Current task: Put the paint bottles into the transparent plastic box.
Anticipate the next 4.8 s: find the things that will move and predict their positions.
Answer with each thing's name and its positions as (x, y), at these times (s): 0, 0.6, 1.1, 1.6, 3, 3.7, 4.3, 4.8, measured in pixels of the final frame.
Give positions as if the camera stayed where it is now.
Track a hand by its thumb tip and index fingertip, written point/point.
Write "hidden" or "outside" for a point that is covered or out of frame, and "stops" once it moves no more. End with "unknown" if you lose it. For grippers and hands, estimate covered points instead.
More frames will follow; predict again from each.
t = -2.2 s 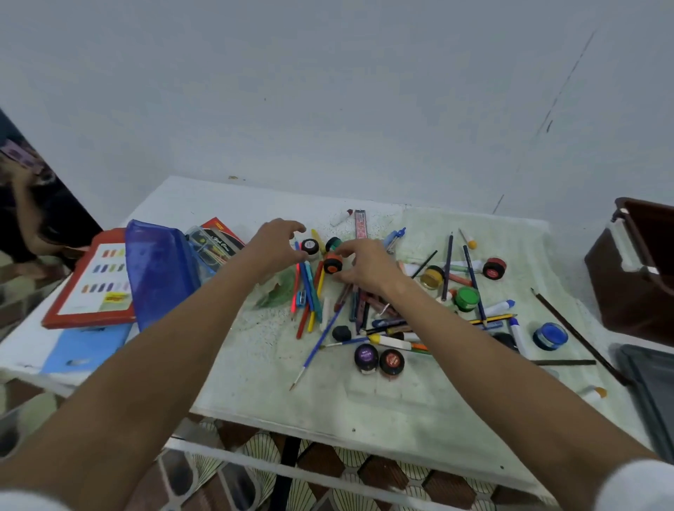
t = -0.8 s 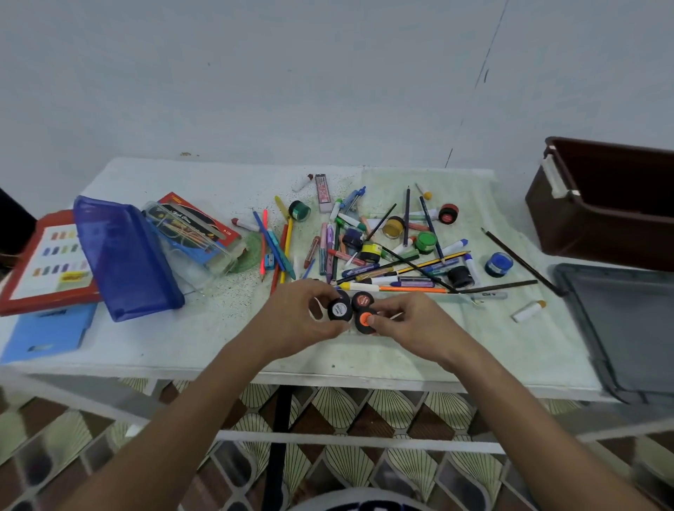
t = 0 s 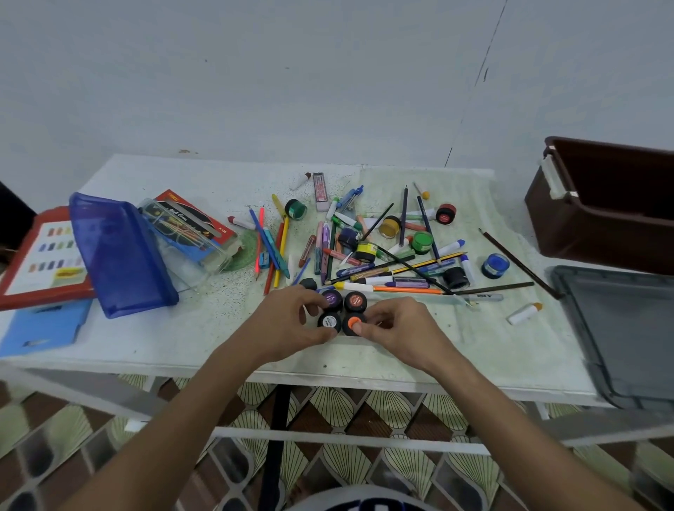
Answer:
teal paint bottle: (295, 209) (295, 209) (295, 210) (317, 208) (380, 302) stops
dark blue-violet paint bottle: (349, 237) (349, 237) (347, 234) (359, 222) (405, 304) stops
left hand: (339, 328)/(331, 303) (286, 219)/(286, 192) (287, 214)/(297, 196) (322, 218)/(320, 200) (389, 313)/(380, 286) (387, 310)/(386, 291) (373, 245)/(355, 230) (379, 254)/(361, 244)
right hand: (352, 324)/(361, 319) (343, 243)/(349, 220) (345, 245)/(334, 228) (365, 218)/(351, 212) (398, 310)/(397, 285) (399, 313)/(401, 289) (400, 239)/(409, 220) (383, 232)/(393, 231)

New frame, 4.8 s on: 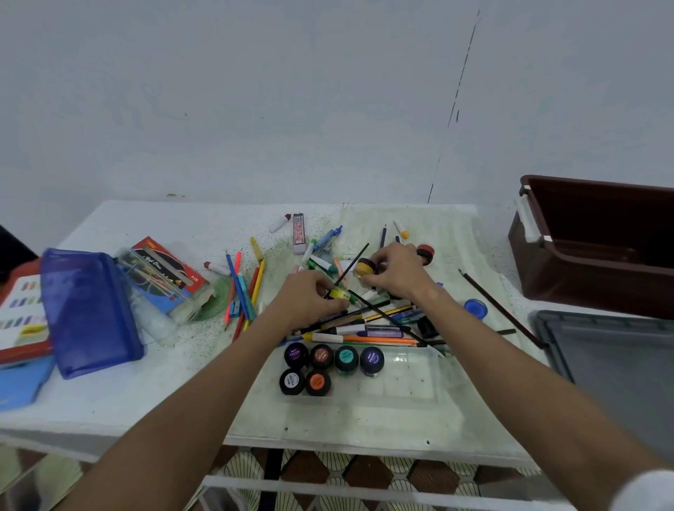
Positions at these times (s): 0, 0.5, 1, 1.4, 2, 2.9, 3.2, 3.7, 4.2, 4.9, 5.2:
lemon yellow paint bottle: (337, 293) (332, 297) (346, 370) (348, 377) (346, 382) stops
ochre yellow paint bottle: (366, 268) (380, 305) (378, 381) (375, 382) stops
green paint bottle: (396, 286) (396, 286) (396, 286) (396, 286) (396, 286) (396, 286) (397, 283) (386, 301) (399, 358) stops
black paint bottle: (429, 328) (429, 328) (429, 328) (429, 328) (429, 328) (429, 328) (434, 324) (436, 334) (427, 364) stops
left hand: (349, 302)/(333, 291) (341, 311)/(338, 289) (355, 387)/(354, 361) (357, 393)/(353, 360) (355, 390)/(352, 363) (402, 296)/(400, 267) (404, 298)/(405, 278) (398, 311)/(404, 291) (406, 373)/(406, 349) (413, 372)/(403, 353) (416, 319)/(407, 304)
right hand: (355, 278)/(367, 275) (371, 327)/(387, 304) (363, 412)/(381, 376) (362, 409)/(378, 376) (367, 392)/(375, 375) (415, 332)/(442, 309) (418, 329)/(433, 318) (428, 345)/(428, 320) (420, 377)/(419, 348) (415, 377)/(420, 345) (444, 341)/(456, 312)

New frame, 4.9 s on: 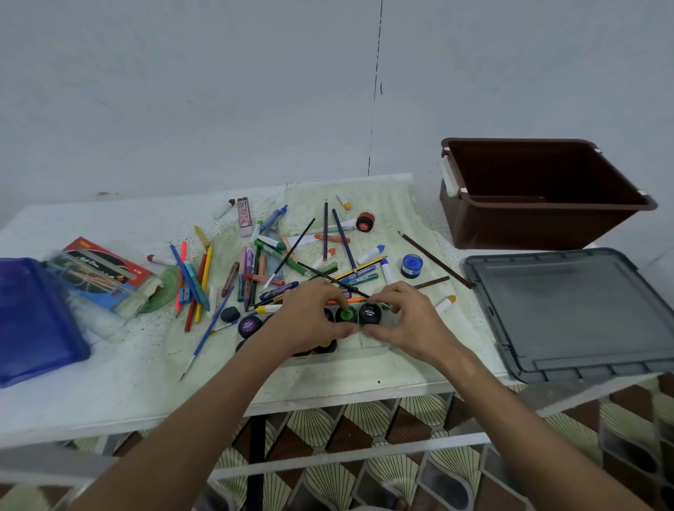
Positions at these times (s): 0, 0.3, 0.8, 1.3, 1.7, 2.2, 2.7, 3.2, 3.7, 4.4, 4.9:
red paint bottle: (365, 222) (365, 222) (365, 222) (373, 228) (352, 270) (346, 323) (349, 329) (349, 337) stops
blue paint bottle: (412, 266) (412, 266) (412, 266) (414, 262) (403, 281) (379, 320) (375, 326) (374, 335) stops
transparent plastic box lid: (103, 280) (103, 280) (103, 280) (103, 280) (103, 280) (103, 280) (103, 280) (103, 280) (103, 280) (103, 280) (119, 280)
left hand: (359, 323)/(350, 309) (358, 276)/(350, 265) (380, 228)/(365, 205) (378, 235)/(373, 220) (358, 281)/(353, 263) (360, 334)/(356, 318) (362, 338)/(359, 322) (360, 344)/(356, 317) (323, 321)/(318, 305) (59, 294)/(33, 277) (73, 284)/(60, 268)
right hand: (362, 328)/(365, 300) (384, 292)/(394, 266) (402, 274)/(414, 246) (407, 273)/(410, 256) (399, 300)/(402, 278) (372, 339)/(367, 314) (370, 346)/(369, 318) (368, 350)/(370, 314) (333, 330)/(333, 301) (103, 338)/(123, 281) (152, 285)/(149, 268)

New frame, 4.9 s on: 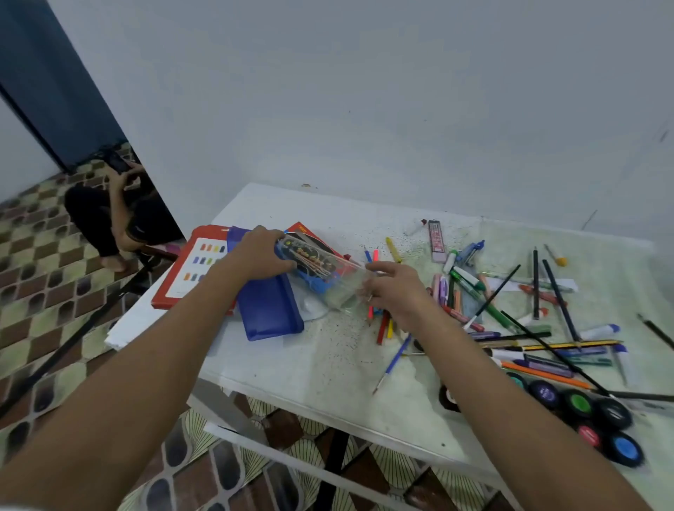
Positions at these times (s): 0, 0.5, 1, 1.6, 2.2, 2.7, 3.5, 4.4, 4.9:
white paint bottle: (449, 397) (449, 397) (449, 397) (449, 397) (449, 397) (449, 397) (452, 392) outside outside
orange paint bottle: (483, 404) (483, 404) (483, 404) (483, 404) (483, 404) (483, 404) (488, 405) outside outside
teal paint bottle: (514, 381) (514, 381) (514, 381) (514, 381) (514, 381) (514, 381) (519, 384) outside outside
dark blue-violet paint bottle: (543, 393) (543, 393) (543, 393) (543, 393) (543, 393) (543, 393) (551, 394) outside outside
lemon yellow paint bottle: (518, 415) (518, 415) (518, 415) (518, 415) (518, 415) (518, 415) (521, 414) outside outside
ochre yellow paint bottle: (551, 425) (551, 425) (551, 425) (551, 425) (551, 425) (551, 425) (555, 425) outside outside
green paint bottle: (577, 405) (577, 405) (577, 405) (577, 405) (577, 405) (577, 405) (584, 403) outside outside
black paint bottle: (613, 414) (613, 414) (613, 414) (613, 414) (613, 414) (613, 414) (617, 412) outside outside
red paint bottle: (589, 435) (589, 435) (589, 435) (589, 435) (589, 435) (589, 435) (592, 437) outside outside
blue paint bottle: (626, 450) (626, 450) (626, 450) (626, 450) (626, 450) (626, 450) (630, 448) outside outside
transparent plastic paint box: (534, 409) (534, 409) (534, 409) (534, 409) (534, 409) (534, 409) (535, 410) outside outside
transparent plastic box lid: (324, 271) (456, 293) (540, 379) (524, 395) (521, 396) (521, 396) (525, 398) outside outside
left hand: (299, 265)/(287, 247) (409, 299)/(399, 236) (502, 401)/(475, 327) (500, 427)/(444, 346) (495, 432)/(441, 348) (456, 391)/(419, 366) (463, 404)/(440, 368) outside outside
right hand: (365, 290)/(363, 272) (538, 311)/(527, 294) (647, 466)/(648, 383) (627, 479)/(623, 390) (630, 479)/(614, 388) (644, 455)/(653, 432) (636, 463)/(637, 428) outside outside

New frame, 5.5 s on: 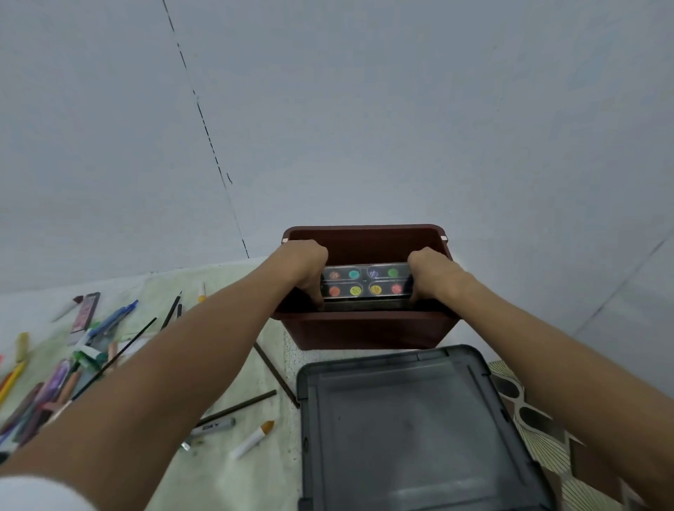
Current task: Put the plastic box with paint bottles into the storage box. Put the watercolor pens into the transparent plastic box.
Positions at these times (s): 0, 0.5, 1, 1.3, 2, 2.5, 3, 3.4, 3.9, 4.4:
left hand: (329, 307)/(313, 276) (321, 300)/(317, 271) (318, 289)/(320, 271) (306, 264)/(307, 252) outside outside outside outside outside outside
right hand: (410, 300)/(413, 278) (407, 290)/(408, 276) (402, 299)/(409, 276) (351, 272)/(362, 259) outside outside outside outside outside outside

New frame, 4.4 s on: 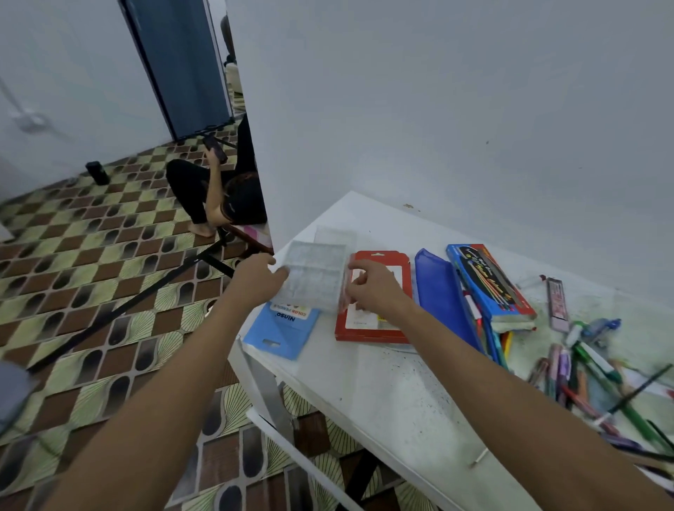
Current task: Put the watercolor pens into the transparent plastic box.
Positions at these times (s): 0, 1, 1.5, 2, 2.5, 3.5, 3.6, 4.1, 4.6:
clear ridged plastic pen tray: (313, 275) outside outside outside outside outside stops
white watercolor pen with yellow cap: (611, 471) (611, 471) (611, 471) (611, 471) (611, 471) (607, 463) (600, 453) outside outside
white watercolor pen with black cap: hidden (638, 471) (638, 471) (638, 471) (638, 471) (640, 474) (641, 472) outside outside
left hand: (289, 266)/(273, 261) (663, 386)/(635, 338) (624, 491)/(617, 445) outside/(570, 484) (596, 471)/(569, 441) (595, 452)/(594, 444) (594, 444)/(593, 436) (604, 503)/(582, 480) outside/(579, 488)
right hand: (350, 290)/(349, 264) outside outside outside outside (652, 482)/(641, 464) (651, 481)/(634, 462) outside outside/(591, 500)

